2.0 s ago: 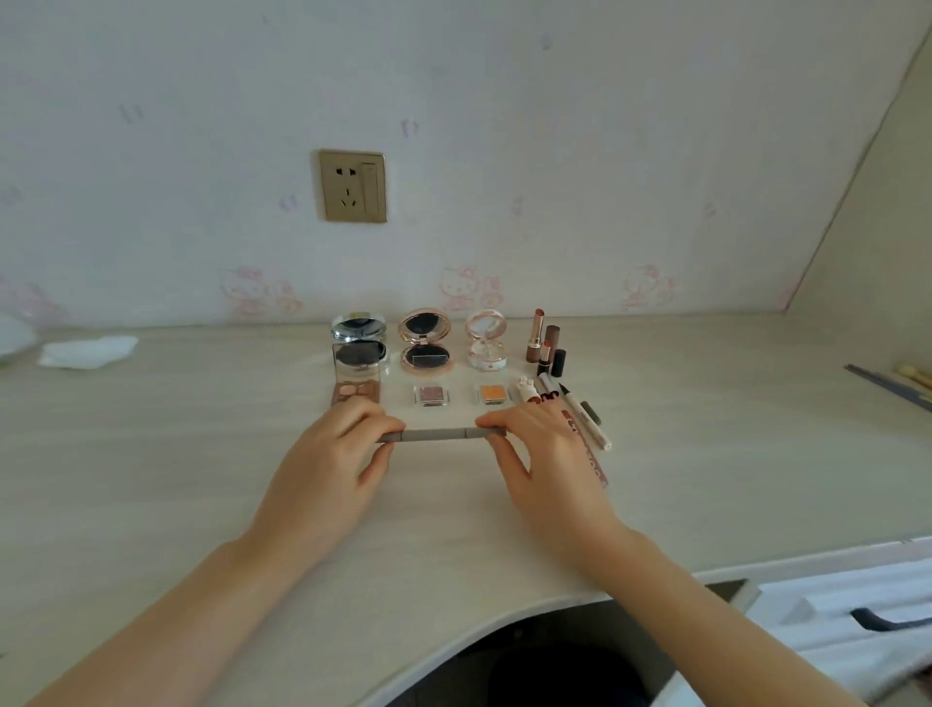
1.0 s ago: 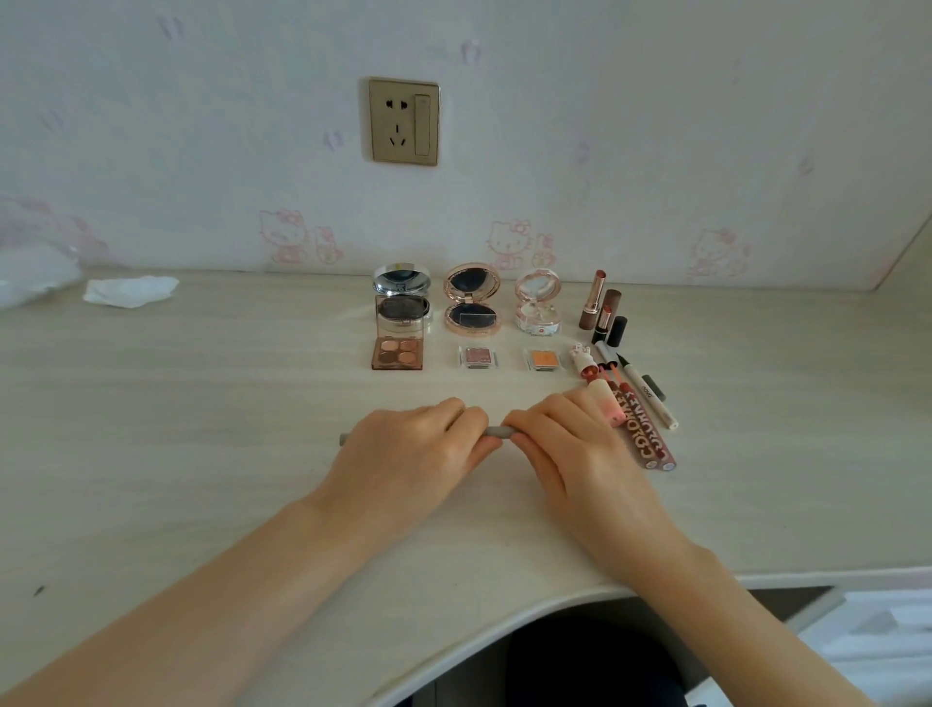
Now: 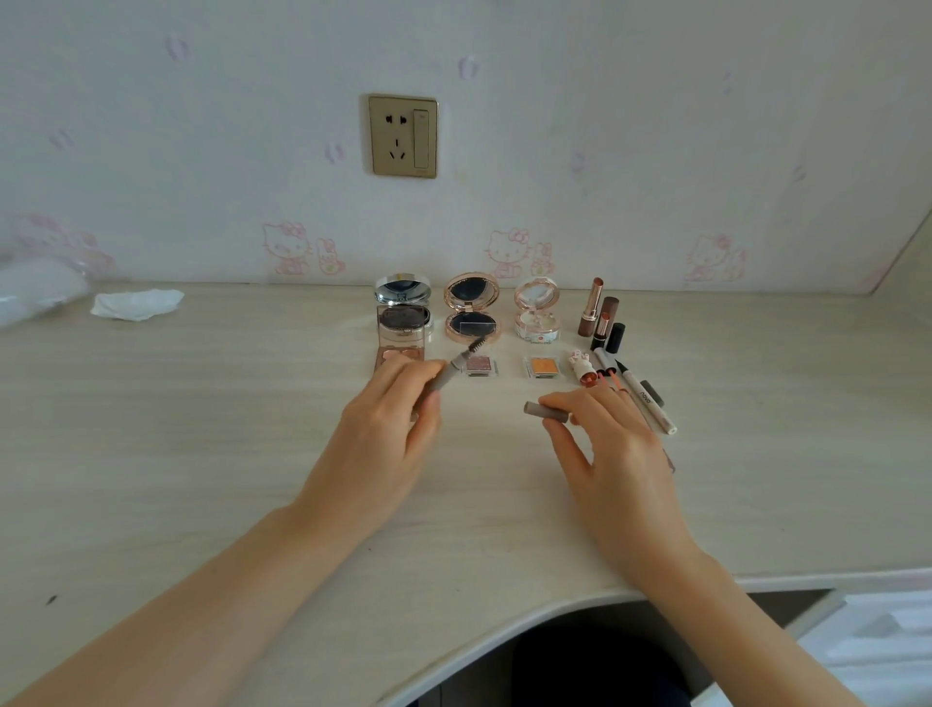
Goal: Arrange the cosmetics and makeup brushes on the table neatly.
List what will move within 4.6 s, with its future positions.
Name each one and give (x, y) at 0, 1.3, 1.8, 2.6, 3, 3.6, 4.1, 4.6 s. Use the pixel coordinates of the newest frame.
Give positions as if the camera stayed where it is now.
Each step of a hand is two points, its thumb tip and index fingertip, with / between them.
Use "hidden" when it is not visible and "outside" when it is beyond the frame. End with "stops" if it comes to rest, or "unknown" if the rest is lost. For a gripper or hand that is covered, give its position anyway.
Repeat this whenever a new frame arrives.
gray eyebrow pencil: (430, 386) (710, 450) (703, 461) (673, 422) (656, 409) (652, 409) (649, 400) (646, 392)
small gray pencil cap: (546, 413) (751, 420) (750, 429) (714, 415) (677, 403) (668, 401) stops
left hand: (434, 389)/(442, 371) (742, 412)/(714, 433) (759, 419)/(724, 424) (729, 454)/(711, 419) (700, 443)/(694, 419) (695, 441)/(690, 416) (740, 403)/(750, 393) (851, 400)/(864, 405)
right hand: (548, 420)/(544, 403) (760, 421)/(748, 403) (755, 426)/(746, 402) (732, 414)/(713, 398) (700, 401)/(682, 388) (692, 401)/(678, 386) (788, 412)/(770, 385) outside

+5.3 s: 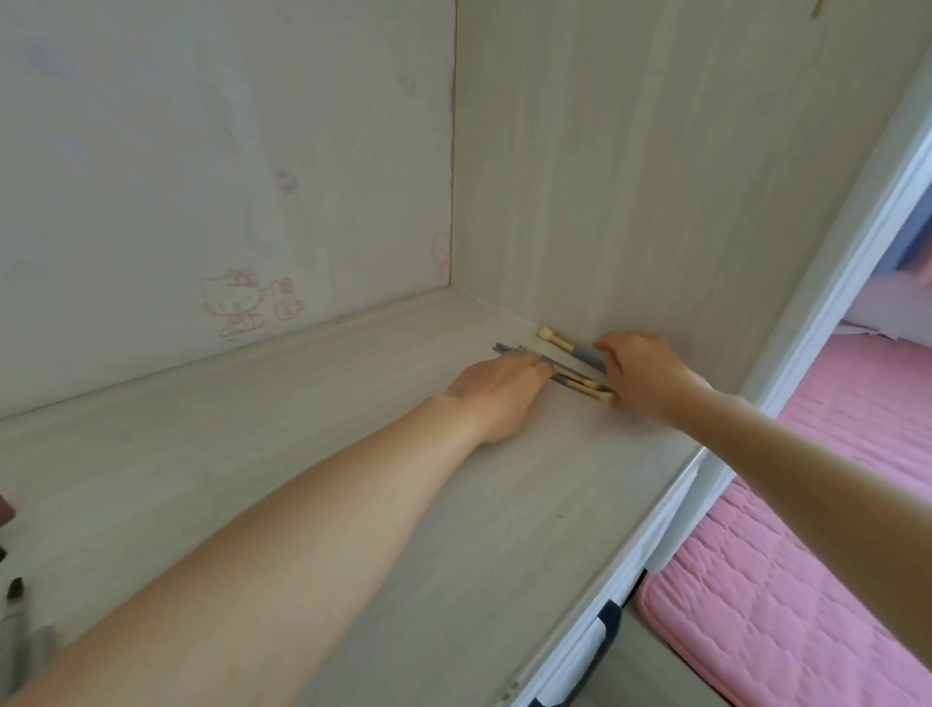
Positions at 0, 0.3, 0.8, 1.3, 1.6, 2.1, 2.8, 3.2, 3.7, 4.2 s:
pair of blue-handled makeup brushes: (553, 375) (555, 374) (534, 390) (539, 368) (536, 375) (532, 382) (482, 389) (444, 403) (298, 431) outside
bunch of fluffy and thin makeup brushes: (590, 359) (589, 359) (586, 367) (592, 350) (585, 357) (598, 366) (591, 369) (591, 384) (535, 399) (179, 622)
left hand: (526, 385)/(555, 365) (537, 380)/(558, 366) (521, 373)/(541, 369) (526, 359)/(534, 360) (526, 372)/(532, 374) (526, 377)/(527, 380) (475, 383)/(494, 386) (441, 398)/(459, 398) (306, 431)/(344, 423) outside
right hand: (610, 356)/(596, 352) (589, 354)/(591, 361) (597, 370)/(586, 349) (573, 346)/(583, 359) (561, 366)/(568, 364) (579, 367)/(601, 381) (579, 373)/(588, 371) (577, 385)/(592, 395) (514, 380)/(512, 399) (180, 521)/(195, 576)

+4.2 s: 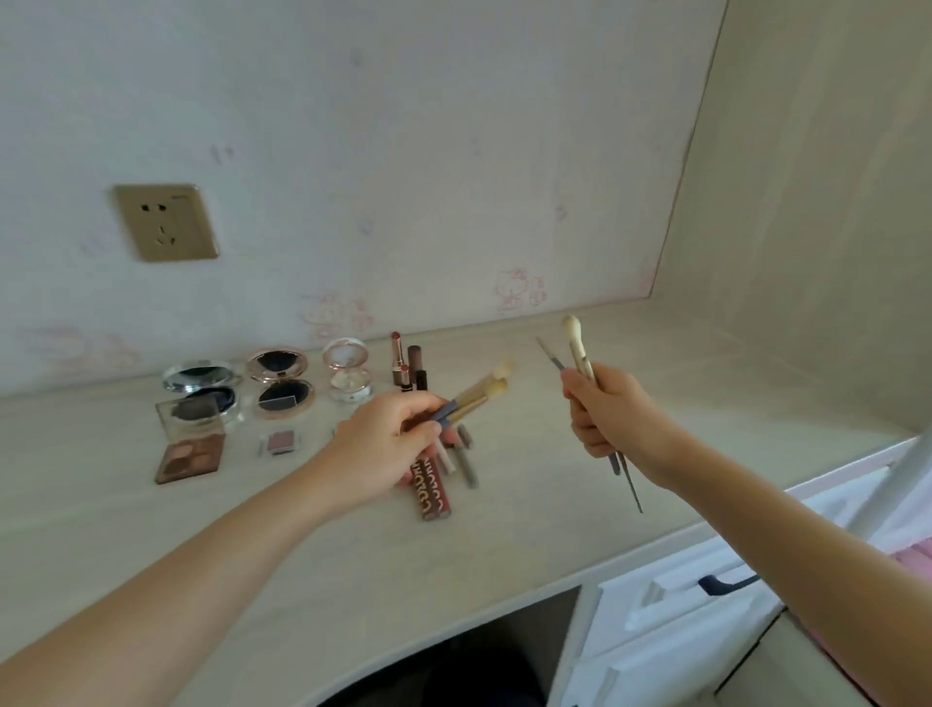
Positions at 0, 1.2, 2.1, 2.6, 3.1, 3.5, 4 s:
pair of blue-handled makeup brushes: (434, 418) (212, 562) (200, 575) (201, 574) (200, 577) stops
bunch of fluffy and thin makeup brushes: (596, 396) (235, 453) (160, 512) (182, 540) (165, 560) stops
left hand: (437, 423)/(459, 426) (199, 575)/(235, 543) (193, 606)/(205, 578) (198, 581)/(209, 573) (195, 585)/(205, 569) (196, 600)/(211, 572) (193, 592)/(200, 578)
right hand: (565, 373)/(574, 396) (296, 392)/(303, 426) (187, 512)/(216, 508) (252, 493)/(214, 497) (238, 450)/(198, 472) (162, 481)/(145, 482) (200, 520)/(199, 502)

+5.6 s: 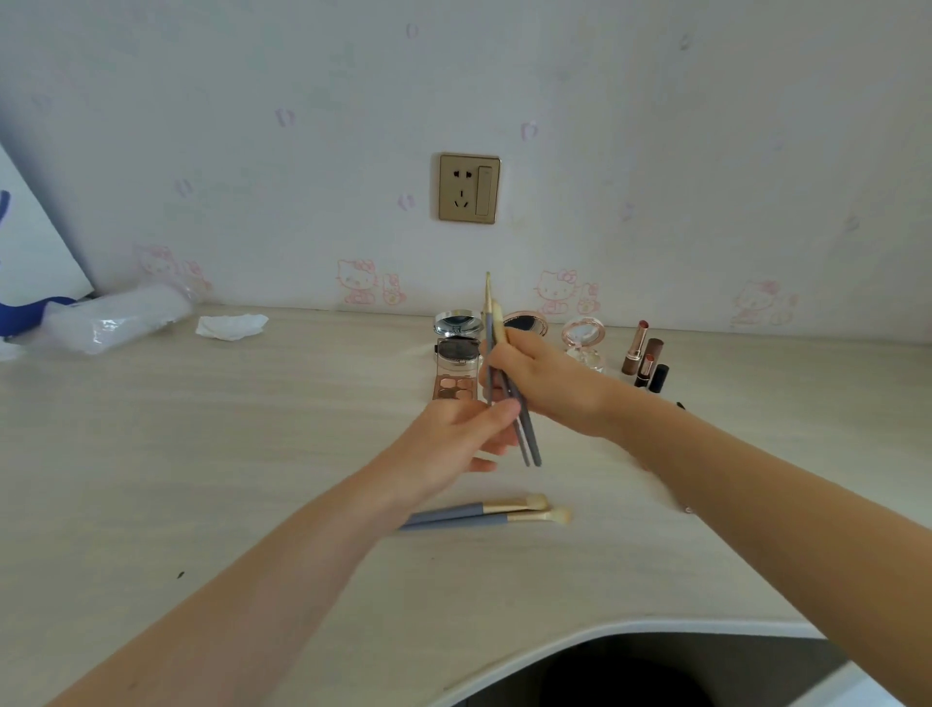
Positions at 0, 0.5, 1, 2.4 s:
pair of blue-handled makeup brushes: (469, 515) (469, 515) (469, 515) (520, 467)
bunch of fluffy and thin makeup brushes: (510, 382) (507, 391) (460, 455) (528, 440)
left hand: (515, 401)/(524, 423) (495, 416)/(513, 439) (441, 446)/(436, 453) (517, 495)/(525, 427)
right hand: (486, 355)/(484, 372) (506, 365)/(501, 371) (525, 462)/(494, 441) (578, 469)/(546, 427)

